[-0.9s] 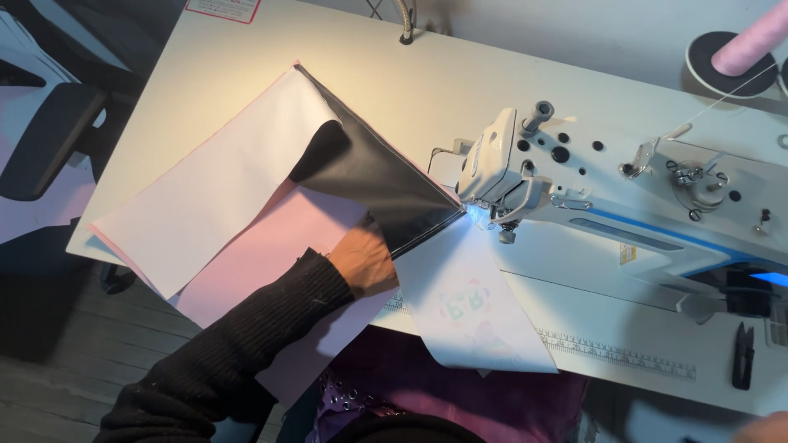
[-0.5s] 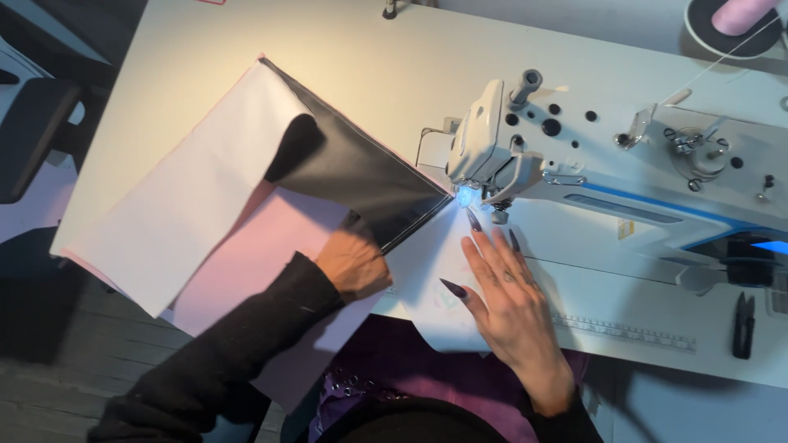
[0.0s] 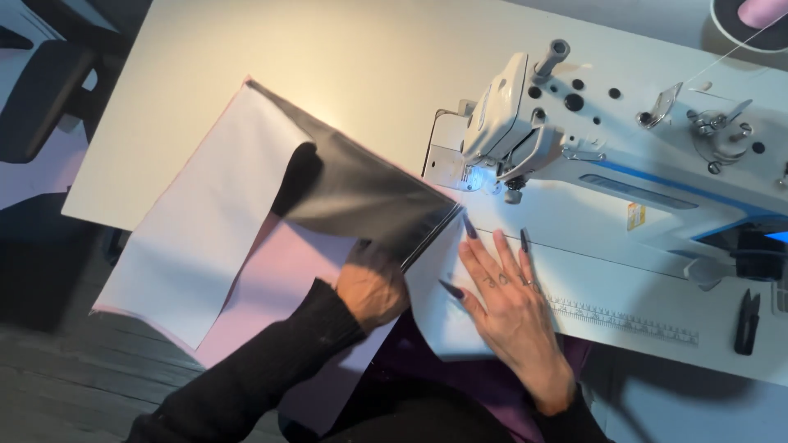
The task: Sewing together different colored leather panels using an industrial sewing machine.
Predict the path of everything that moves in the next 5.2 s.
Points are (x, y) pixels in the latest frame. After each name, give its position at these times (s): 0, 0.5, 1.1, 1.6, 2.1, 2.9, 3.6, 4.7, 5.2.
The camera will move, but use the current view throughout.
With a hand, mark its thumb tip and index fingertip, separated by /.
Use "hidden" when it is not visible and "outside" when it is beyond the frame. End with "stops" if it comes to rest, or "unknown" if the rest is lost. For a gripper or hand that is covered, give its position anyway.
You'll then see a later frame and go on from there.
pink, white and black leather panel assembly: (289, 240) (260, 257) (250, 250) (261, 249) (241, 237) (231, 167) (206, 170) (225, 163) (228, 157)
left hand: (406, 286)/(392, 288) (378, 288)/(370, 289) (331, 290)/(328, 286) (325, 297)/(326, 286) (335, 260)/(341, 246) (338, 266)/(372, 260) (359, 245)/(379, 235) (398, 198)/(391, 194) (395, 198)/(389, 200)
right hand: (461, 300)/(463, 250) (433, 343)/(426, 312) (381, 238)/(384, 256) (399, 236)/(391, 206) (410, 324)/(413, 307) (350, 108)/(357, 91) (346, 274)/(372, 267) (372, 246)/(393, 210) (385, 243)/(397, 217)

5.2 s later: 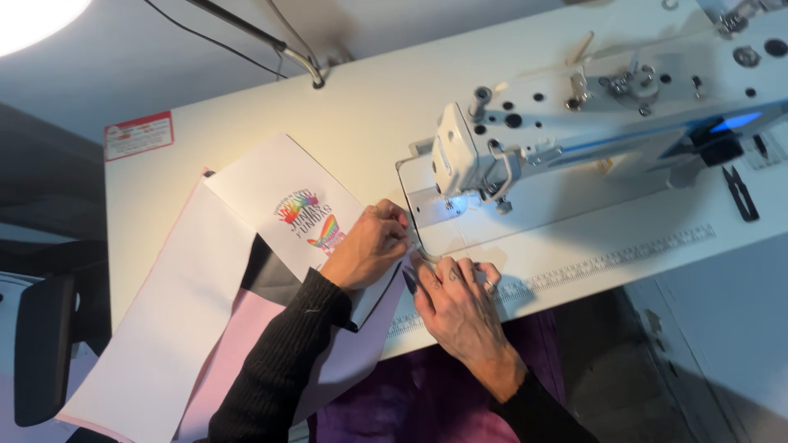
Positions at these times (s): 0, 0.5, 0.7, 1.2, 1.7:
pink, white and black leather panel assembly: (252, 289) (272, 268) (255, 289) (258, 290) (251, 286)
black thread snips: (740, 194) (740, 194) (748, 195) (638, 289) (447, 288)
right hand: (420, 291)/(418, 264) (719, 232)/(744, 215) (753, 201)/(770, 183) (652, 280)/(641, 278) (439, 297)/(434, 310)

